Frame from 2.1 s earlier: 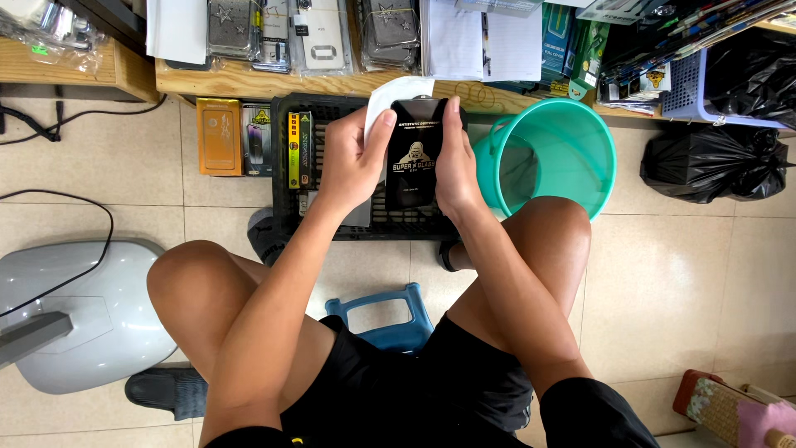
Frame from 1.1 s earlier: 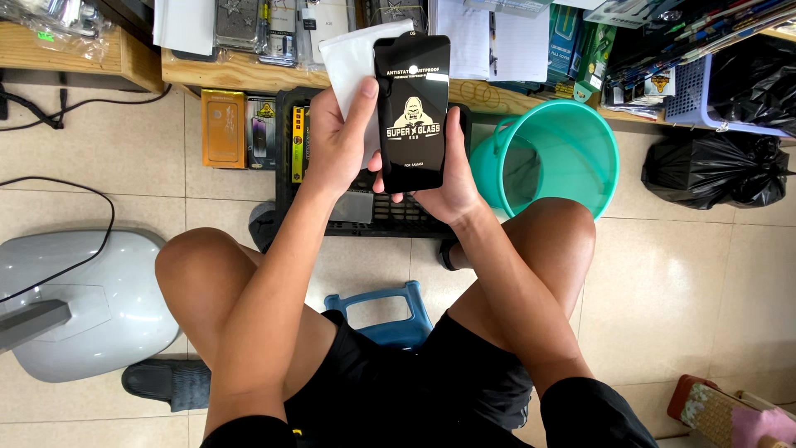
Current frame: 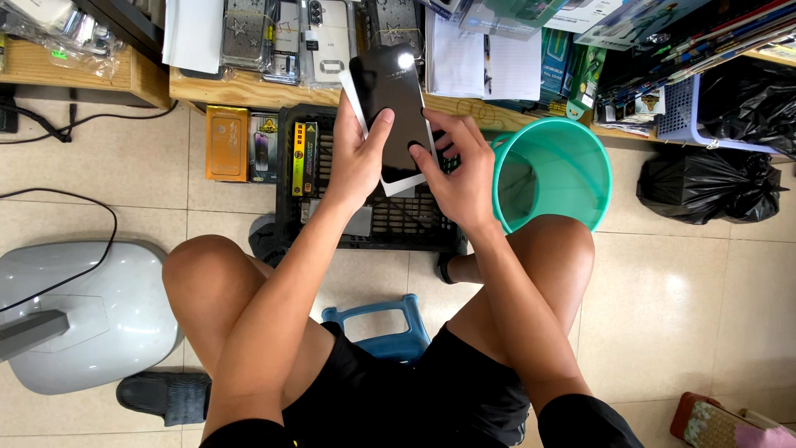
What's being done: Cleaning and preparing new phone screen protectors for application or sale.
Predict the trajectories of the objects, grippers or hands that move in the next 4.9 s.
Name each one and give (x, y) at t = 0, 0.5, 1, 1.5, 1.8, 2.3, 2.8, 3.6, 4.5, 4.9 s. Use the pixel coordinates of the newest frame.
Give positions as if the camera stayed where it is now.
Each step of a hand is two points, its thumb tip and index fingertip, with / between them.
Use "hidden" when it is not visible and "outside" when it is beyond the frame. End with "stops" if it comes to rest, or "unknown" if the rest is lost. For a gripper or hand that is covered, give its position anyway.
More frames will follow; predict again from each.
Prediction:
black Super X Glass screen protector: (393, 112) (405, 115) (401, 118) (394, 122) (403, 128) (523, 103) (501, 110) (443, 140) hidden hidden
white paper sleeve: (369, 134) (376, 130) (368, 131) (360, 134) (371, 137) (413, 162) (424, 183) (406, 193) (369, 118) (399, 163)
left hand: (388, 108)/(376, 73) (403, 111)/(391, 69) (398, 114)/(390, 78) (393, 118)/(379, 82) (402, 134)/(383, 94) (417, 150)/(420, 155) (434, 177)/(413, 190) (433, 169)/(403, 183) (370, 112)/(376, 77) (414, 146)/(416, 131)
right hand: (416, 147)/(424, 114) (429, 151)/(440, 122) (422, 153)/(434, 123) (409, 156)/(426, 122) (388, 158)/(421, 109) (535, 103)/(504, 84) (513, 102)/(499, 102) (500, 112)/(478, 93) (370, 169)/(400, 113) (387, 191)/(412, 176)

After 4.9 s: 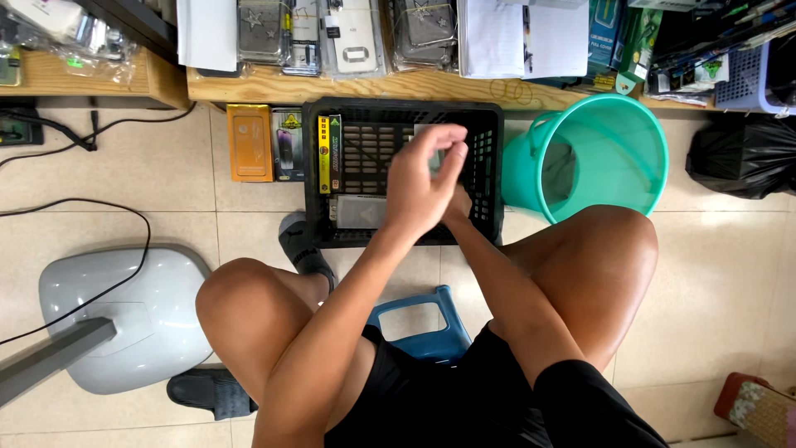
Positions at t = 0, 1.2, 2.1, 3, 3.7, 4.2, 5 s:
white paper sleeve: (434, 154) (417, 166) (417, 166) hidden hidden hidden hidden
white paper sleeve: (363, 212) (359, 218) (359, 223) (395, 228) (465, 182) (487, 199) (483, 180)
black Super X Glass screen protector: hidden hidden hidden hidden (478, 134) (502, 142) (549, 134)
left hand: (464, 146)/(464, 128) (491, 228)/(493, 214) (466, 224)/(468, 211) (426, 139)/(396, 107) (470, 170)/(446, 103) (484, 197)/(460, 127) (446, 155)/(460, 139)
right hand: (420, 182)/(445, 165) (387, 218)/(386, 194) (389, 212)/(383, 199) (428, 247)/(425, 194) (522, 135)/(502, 135) (558, 126)/(529, 125) (604, 116)/(531, 98)

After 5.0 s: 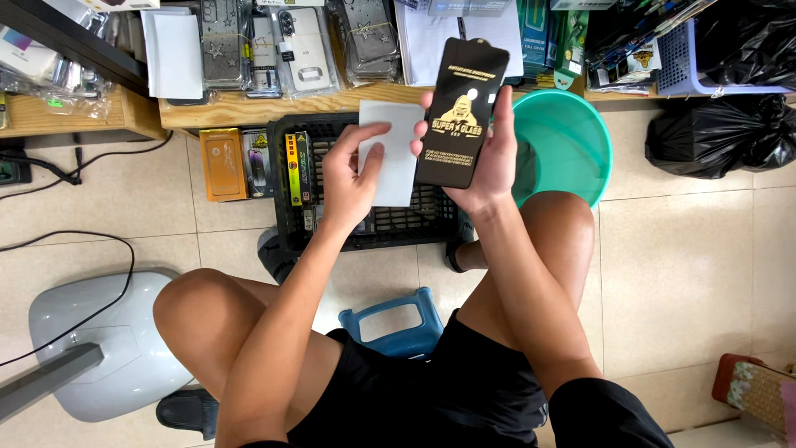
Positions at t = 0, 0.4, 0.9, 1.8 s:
white paper sleeve: (391, 153) (395, 154) (392, 153) (382, 139)
black Super X Glass screen protector: (461, 113) (439, 122) (438, 119) (442, 128)
left hand: (379, 144)/(389, 129) (388, 144)/(397, 118) (407, 156)/(399, 116) (385, 156)/(376, 110)
right hand: (505, 91)/(440, 82) (480, 98)/(415, 95) (479, 98)/(414, 97) (483, 106)/(415, 103)

